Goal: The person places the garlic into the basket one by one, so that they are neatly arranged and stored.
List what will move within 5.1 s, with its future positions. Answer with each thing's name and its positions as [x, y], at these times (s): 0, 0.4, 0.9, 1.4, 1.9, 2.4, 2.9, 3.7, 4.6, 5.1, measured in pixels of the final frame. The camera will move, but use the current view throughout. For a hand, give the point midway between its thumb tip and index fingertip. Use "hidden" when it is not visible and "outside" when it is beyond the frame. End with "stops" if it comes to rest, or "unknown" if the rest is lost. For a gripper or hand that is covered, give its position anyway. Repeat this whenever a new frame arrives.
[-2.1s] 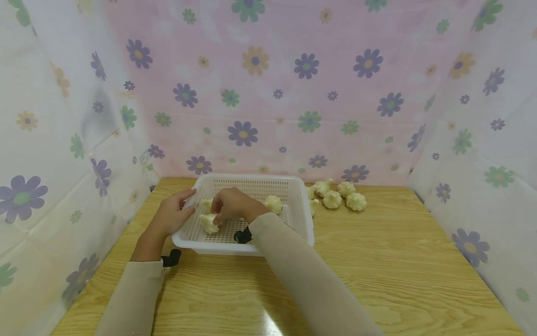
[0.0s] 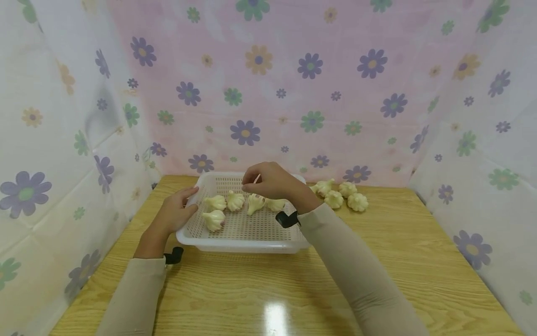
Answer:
white garlic bulb: [315, 207] [315, 207] [315, 207] [315, 207] [315, 207] [315, 206] [315, 206] [317, 208] [321, 205] [327, 201]
right hand: [248, 189] [274, 183] [313, 183] [334, 190] [326, 201] [320, 204] [317, 205] [326, 206] [325, 205] [333, 199]

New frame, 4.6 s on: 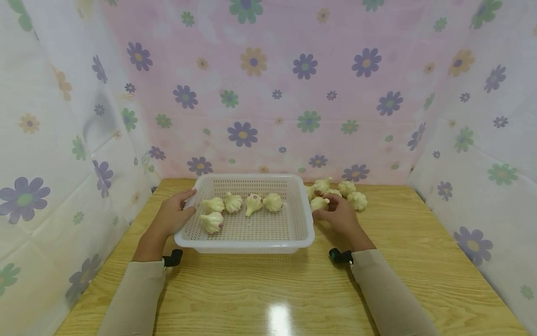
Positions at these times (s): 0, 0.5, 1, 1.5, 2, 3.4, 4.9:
white garlic bulb: [319, 204] [325, 200] [326, 195] [325, 187] [324, 183] [260, 177] [236, 211]
right hand: [324, 204] [331, 199] [332, 194] [331, 185] [327, 184] [261, 179] [243, 212]

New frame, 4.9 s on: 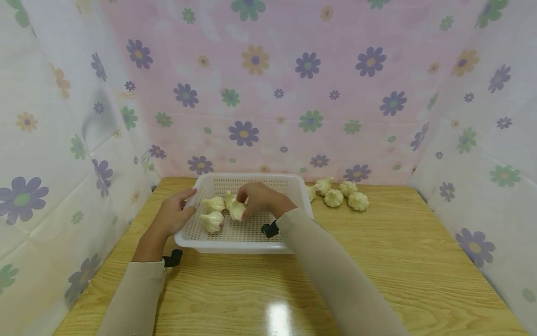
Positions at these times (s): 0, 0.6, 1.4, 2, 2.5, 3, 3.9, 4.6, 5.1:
right hand: [244, 212] [241, 216] [242, 217] [240, 218] [242, 217] [242, 216] [237, 204] [273, 190] [312, 187]

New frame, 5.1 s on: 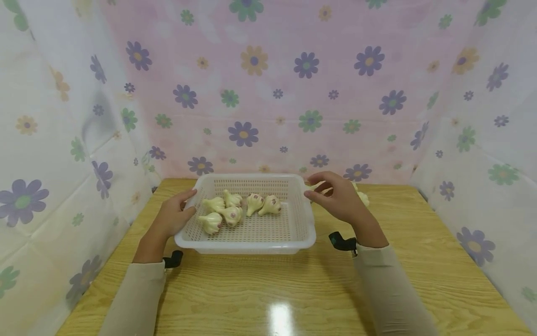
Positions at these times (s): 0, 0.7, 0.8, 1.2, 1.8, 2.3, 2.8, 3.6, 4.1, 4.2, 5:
white garlic bulb: [363, 200] [363, 200] [363, 200] [363, 200] [358, 201] [358, 201] [359, 201] [359, 196] [359, 190] [359, 189] [357, 182]
right hand: [312, 188] [353, 184] [358, 185] [367, 192] [364, 197] [365, 198] [366, 198] [367, 192] [367, 186] [367, 184] [365, 176]

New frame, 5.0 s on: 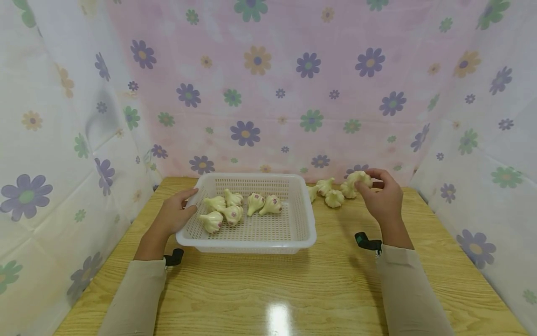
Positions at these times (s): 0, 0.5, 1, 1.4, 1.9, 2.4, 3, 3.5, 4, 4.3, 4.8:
white garlic bulb: [358, 181] [356, 177] [350, 176] [334, 167] [313, 165] [294, 168] [270, 183] [258, 199] [253, 207] [252, 213] [254, 215]
right hand: [365, 176] [364, 173] [359, 172] [343, 164] [320, 163] [298, 164] [274, 178] [264, 194] [256, 205] [255, 212] [257, 214]

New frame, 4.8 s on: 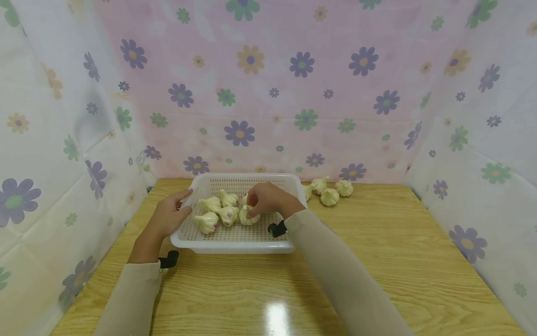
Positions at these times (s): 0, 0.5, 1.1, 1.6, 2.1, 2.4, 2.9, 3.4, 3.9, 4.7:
right hand: [252, 214] [253, 215] [254, 217] [257, 217] [256, 216] [255, 216] [253, 214] [246, 209] [253, 197] [303, 179]

